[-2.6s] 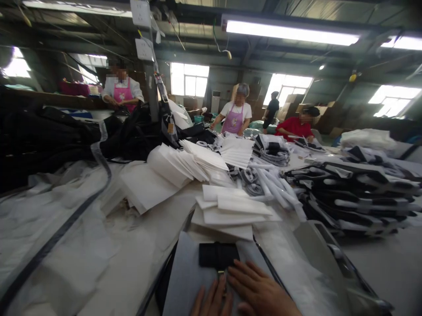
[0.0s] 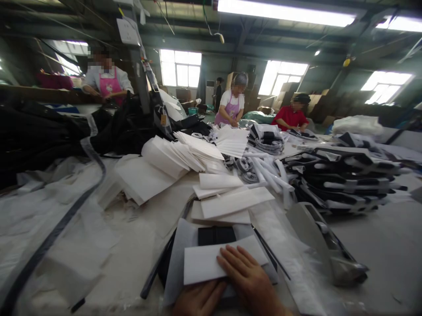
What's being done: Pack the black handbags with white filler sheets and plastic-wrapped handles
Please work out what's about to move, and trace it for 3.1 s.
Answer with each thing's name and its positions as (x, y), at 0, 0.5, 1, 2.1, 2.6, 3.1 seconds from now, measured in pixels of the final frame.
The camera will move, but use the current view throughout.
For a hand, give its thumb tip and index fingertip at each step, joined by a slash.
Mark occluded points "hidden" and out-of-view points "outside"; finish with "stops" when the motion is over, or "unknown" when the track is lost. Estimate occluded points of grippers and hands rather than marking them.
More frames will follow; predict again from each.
white foam tube: hidden hidden hidden (273, 171) (265, 169) (282, 177)
left hand: (212, 295)/(224, 283) (214, 300)/(223, 286) (214, 303)/(222, 294) unknown
right hand: (232, 272)/(217, 259) (225, 277)/(213, 262) (231, 278)/(212, 262) (275, 182)/(274, 178) (266, 173)/(269, 171) (313, 198)/(309, 195)

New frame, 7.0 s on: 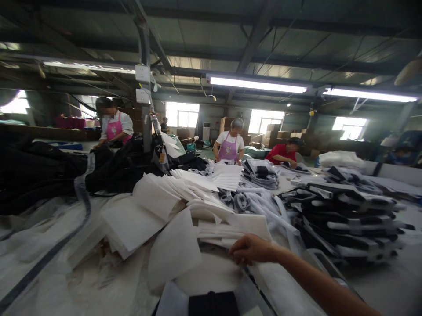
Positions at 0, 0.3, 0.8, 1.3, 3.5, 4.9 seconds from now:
black handbag with foam wrap: (212, 307) (212, 307) (212, 307) outside outside outside

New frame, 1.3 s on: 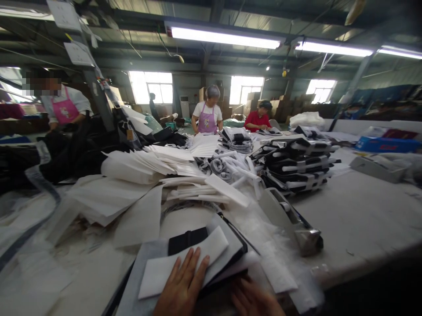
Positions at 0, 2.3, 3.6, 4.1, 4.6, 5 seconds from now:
black handbag with foam wrap: (188, 265) (195, 250) (199, 263) stops
white rectangular foam pad: (185, 262) (171, 248) (200, 265) stops
thin translucent wrapping strip: hidden hidden hidden hidden (217, 203) (225, 238)
left hand: (182, 280)/(208, 259) (166, 277)/(177, 243) (224, 284)/(234, 266) unknown

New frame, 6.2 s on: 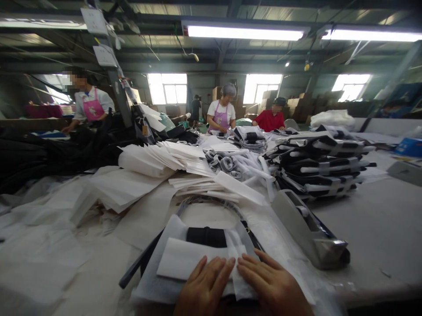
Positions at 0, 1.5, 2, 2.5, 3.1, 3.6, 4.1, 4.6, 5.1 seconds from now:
thin translucent wrapping strip: (236, 263) (242, 266) (243, 267) (245, 269) (240, 271) (245, 269) (240, 263) (249, 289) (251, 297)
left hand: (234, 295)/(233, 262) (237, 287)/(240, 275) unknown

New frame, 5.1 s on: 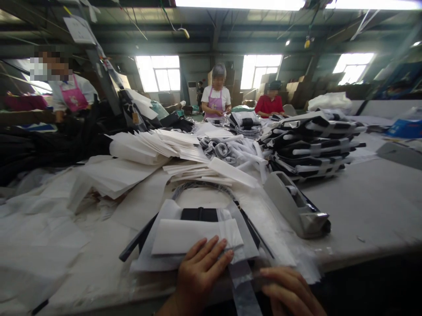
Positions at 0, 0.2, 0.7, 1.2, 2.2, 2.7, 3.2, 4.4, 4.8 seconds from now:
thin translucent wrapping strip: (239, 262) (232, 250) (233, 248) (234, 247) (234, 263) (233, 261) (231, 262) (228, 236) (229, 229)

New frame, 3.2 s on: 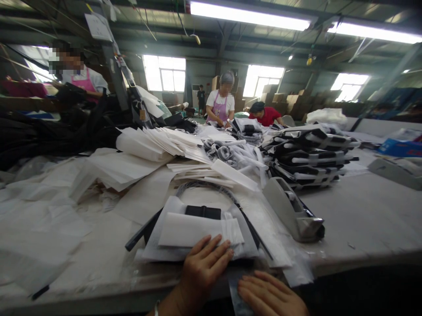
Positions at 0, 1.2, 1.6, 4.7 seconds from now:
thin translucent wrapping strip: (235, 256) (231, 233) (231, 227) (232, 234)
right hand: (258, 308)/(241, 295) (236, 237)/(239, 238) (237, 231)/(234, 220) (326, 260)/(315, 257)

